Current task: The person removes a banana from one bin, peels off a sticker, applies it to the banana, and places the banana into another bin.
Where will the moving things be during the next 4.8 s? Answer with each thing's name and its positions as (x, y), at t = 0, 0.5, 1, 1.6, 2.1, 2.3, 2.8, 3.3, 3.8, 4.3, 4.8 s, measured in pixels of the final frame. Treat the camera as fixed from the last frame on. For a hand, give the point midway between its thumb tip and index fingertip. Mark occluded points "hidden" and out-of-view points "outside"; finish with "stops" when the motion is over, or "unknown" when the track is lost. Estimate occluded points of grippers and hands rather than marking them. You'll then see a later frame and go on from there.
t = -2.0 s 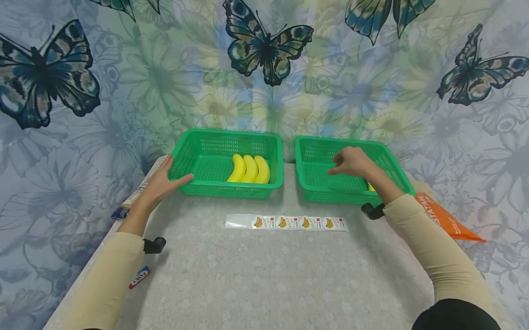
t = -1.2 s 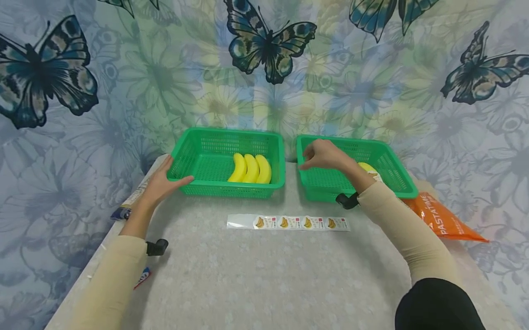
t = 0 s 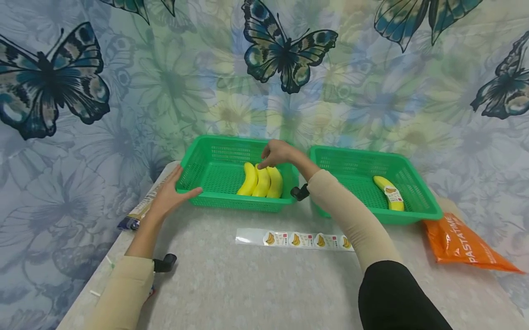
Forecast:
yellow banana: (250, 179) (250, 179) (250, 179) (248, 180) (247, 180) (247, 181) (247, 180) (249, 174) (258, 166) (271, 161) (290, 172)
right hand: (253, 164) (249, 162) (245, 168) (240, 173) (239, 173) (239, 176) (240, 176) (243, 169) (251, 161) (265, 154) (282, 169)

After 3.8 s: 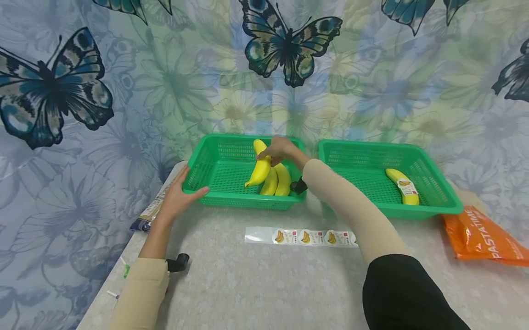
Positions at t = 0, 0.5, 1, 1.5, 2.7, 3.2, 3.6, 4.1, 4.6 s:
yellow banana: (263, 163) (275, 158) (294, 169) (314, 199) (328, 276) (333, 284) stops
right hand: (256, 158) (270, 151) (287, 166) (305, 195) (318, 266) (322, 275) (323, 278) stops

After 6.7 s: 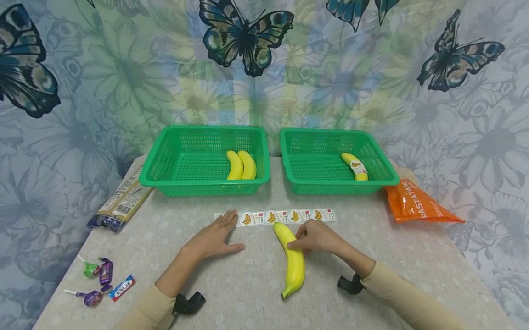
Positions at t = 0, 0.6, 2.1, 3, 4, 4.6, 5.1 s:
white sticker with banana picture: (252, 218) (252, 218) (252, 218) (250, 221) (256, 220) (264, 217) (267, 214)
right hand: (285, 244) (259, 223) (240, 220) (241, 217) (246, 216) (252, 208) (260, 206)

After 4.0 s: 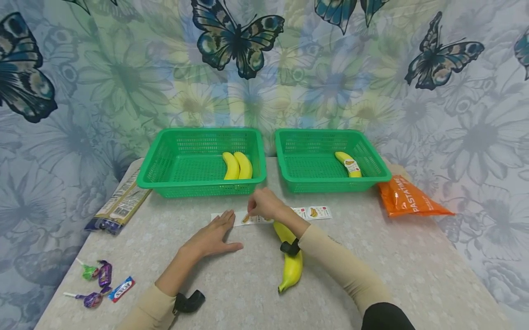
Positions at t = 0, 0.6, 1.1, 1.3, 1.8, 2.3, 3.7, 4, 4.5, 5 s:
white sticker with banana picture: (252, 218) (260, 214) (263, 212) (268, 213) (279, 217) (288, 220) (293, 248) stops
right hand: (242, 215) (248, 207) (256, 204) (261, 205) (274, 208) (283, 210) (288, 240) stops

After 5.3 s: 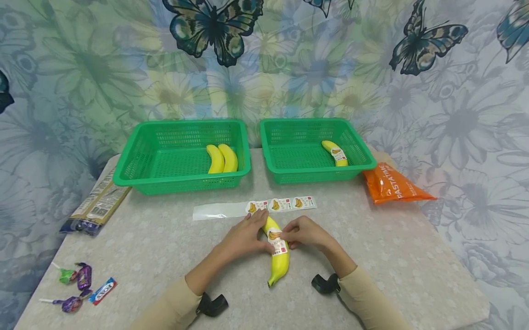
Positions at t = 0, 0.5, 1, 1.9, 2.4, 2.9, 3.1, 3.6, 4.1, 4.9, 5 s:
yellow banana: (279, 248) (280, 248) (283, 247) (283, 245) (284, 246) (285, 245) (285, 245) (285, 246) (292, 238) (321, 196) (324, 187)
white sticker with banana picture: (278, 242) (279, 242) (282, 241) (282, 240) (283, 241) (282, 241) (282, 241) (282, 243) (289, 234) (319, 193) (322, 184)
left hand: (265, 230) (265, 227) (267, 225) (267, 177) (270, 150) stops
right hand: (273, 237) (274, 237) (275, 238) (276, 239) (276, 240) (276, 239) (276, 239) (275, 240) (282, 232) (312, 191) (316, 181)

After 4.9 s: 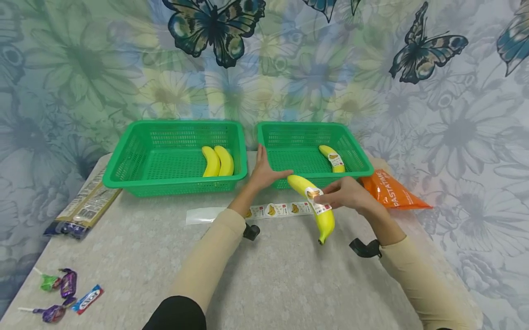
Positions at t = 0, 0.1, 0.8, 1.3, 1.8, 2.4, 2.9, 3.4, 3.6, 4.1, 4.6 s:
yellow banana: (320, 203) (323, 193) (324, 143) (321, 143) (320, 153) (324, 159) stops
white sticker with banana picture: (318, 200) (321, 190) (322, 140) (320, 141) (319, 152) (323, 157) stops
right hand: (311, 197) (314, 187) (315, 139) (314, 141) (314, 151) (317, 158) (319, 161) (320, 155) (318, 150) (315, 150) (301, 152)

